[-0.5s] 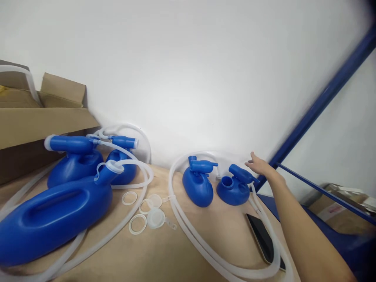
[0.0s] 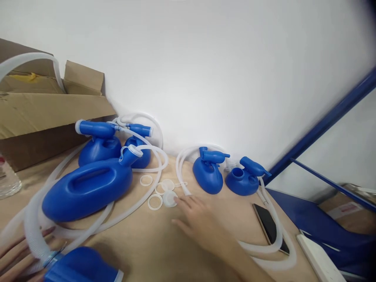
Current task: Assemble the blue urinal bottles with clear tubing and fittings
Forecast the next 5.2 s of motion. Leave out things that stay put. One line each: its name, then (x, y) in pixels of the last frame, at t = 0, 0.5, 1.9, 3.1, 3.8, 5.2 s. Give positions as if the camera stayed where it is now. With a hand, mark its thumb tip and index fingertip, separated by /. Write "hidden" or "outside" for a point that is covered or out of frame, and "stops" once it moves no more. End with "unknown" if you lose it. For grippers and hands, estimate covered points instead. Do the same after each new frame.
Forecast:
wide blue funnel receiver: (85, 267) (85, 267) (183, 200) (189, 200) (184, 201) (165, 214)
clear tube with wire clamp and cap fitting: (33, 222) (33, 222) (108, 214) (96, 197) (92, 199) (73, 239)
translucent funnel lid with strap and ring: (119, 277) (119, 277) (210, 189) (222, 200) (215, 209) hidden
right hand: (176, 218)/(173, 198) outside/(132, 224) (208, 187)/(201, 176) (210, 182)/(204, 174) (205, 192)/(200, 181) (179, 191)/(172, 190)

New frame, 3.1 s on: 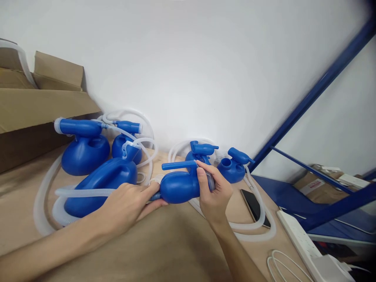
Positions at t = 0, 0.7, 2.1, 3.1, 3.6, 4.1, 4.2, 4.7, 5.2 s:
wide blue funnel receiver: (182, 185) (177, 186) (159, 199) (155, 180) (161, 201) (147, 177) (145, 174) (150, 178) (152, 184)
clear tube with wire clamp and cap fitting: (88, 193) (83, 195) (68, 232) stops
translucent funnel lid with strap and ring: (211, 183) (203, 189) hidden (182, 178) (191, 188) (192, 167) (183, 168) (175, 176) (178, 183)
left hand: (166, 200)/(156, 196) (163, 192)/(161, 191) (170, 209)/(164, 204) (155, 166)/(157, 165) (167, 190)/(173, 193) unknown
right hand: (200, 168)/(194, 162) (196, 177)/(191, 167) (173, 180)/(166, 179) (169, 197)/(176, 162) (186, 205)/(179, 170) (199, 163)/(190, 172) (188, 164)/(184, 174) (169, 178)/(173, 179) (177, 176)/(168, 173)

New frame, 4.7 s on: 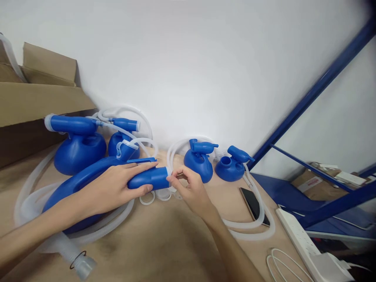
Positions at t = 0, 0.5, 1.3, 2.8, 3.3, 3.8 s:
wide blue funnel receiver: (147, 179) (149, 185) (147, 174) (96, 151) (91, 158) (102, 161)
blue urinal bottle with handle: (82, 182) (82, 182) (82, 182) (82, 182) (72, 202) (74, 206)
translucent funnel lid with strap and ring: (173, 177) (177, 185) hidden hidden hidden hidden
left hand: (153, 186)/(158, 163) (149, 191)/(159, 166) (152, 177)/(149, 151) (94, 149)/(82, 146) (92, 160)/(85, 151) (90, 180)/(103, 143)
right hand: (167, 178)/(171, 179) (176, 176)/(166, 173) (154, 197)/(158, 164) (91, 170)/(108, 148) (89, 177)/(114, 148) (92, 181)/(117, 153)

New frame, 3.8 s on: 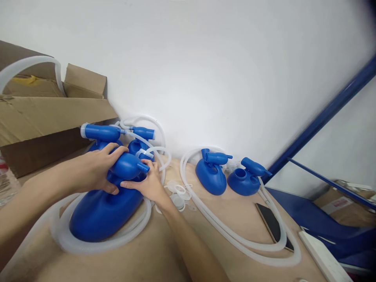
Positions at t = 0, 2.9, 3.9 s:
wide blue funnel receiver: (126, 168) (116, 165) (115, 166)
blue urinal bottle with handle: (107, 210) (96, 201) (97, 201)
left hand: (116, 185)/(127, 150) (91, 180)/(123, 153) (92, 180)/(122, 153)
right hand: (118, 187)/(138, 161) (178, 153)/(181, 149) (149, 171)/(149, 171)

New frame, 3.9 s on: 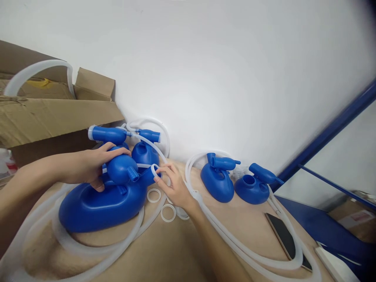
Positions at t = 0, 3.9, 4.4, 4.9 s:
wide blue funnel receiver: (121, 168) (281, 218) (287, 212) (287, 212)
blue urinal bottle with handle: (103, 206) (247, 224) (255, 223) (259, 228)
right hand: (155, 175)/(154, 175) (231, 219)/(235, 206) (250, 226)/(251, 209) (177, 193)/(182, 175)

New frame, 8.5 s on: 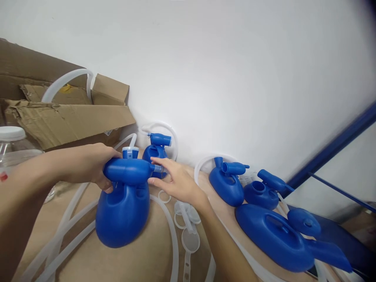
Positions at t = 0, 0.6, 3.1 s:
blue urinal bottle with handle: (123, 214) (122, 211) (126, 205)
cylindrical blue receiver nozzle: (128, 171) (127, 169) (144, 160)
clear tube with wire clamp and cap fitting: (210, 269) (196, 267) (218, 226)
left hand: (108, 188)/(118, 171) (106, 183)/(116, 167) (132, 138)/(126, 157)
right hand: (146, 181)/(147, 159) (134, 183)/(160, 178) (138, 174)/(150, 160)

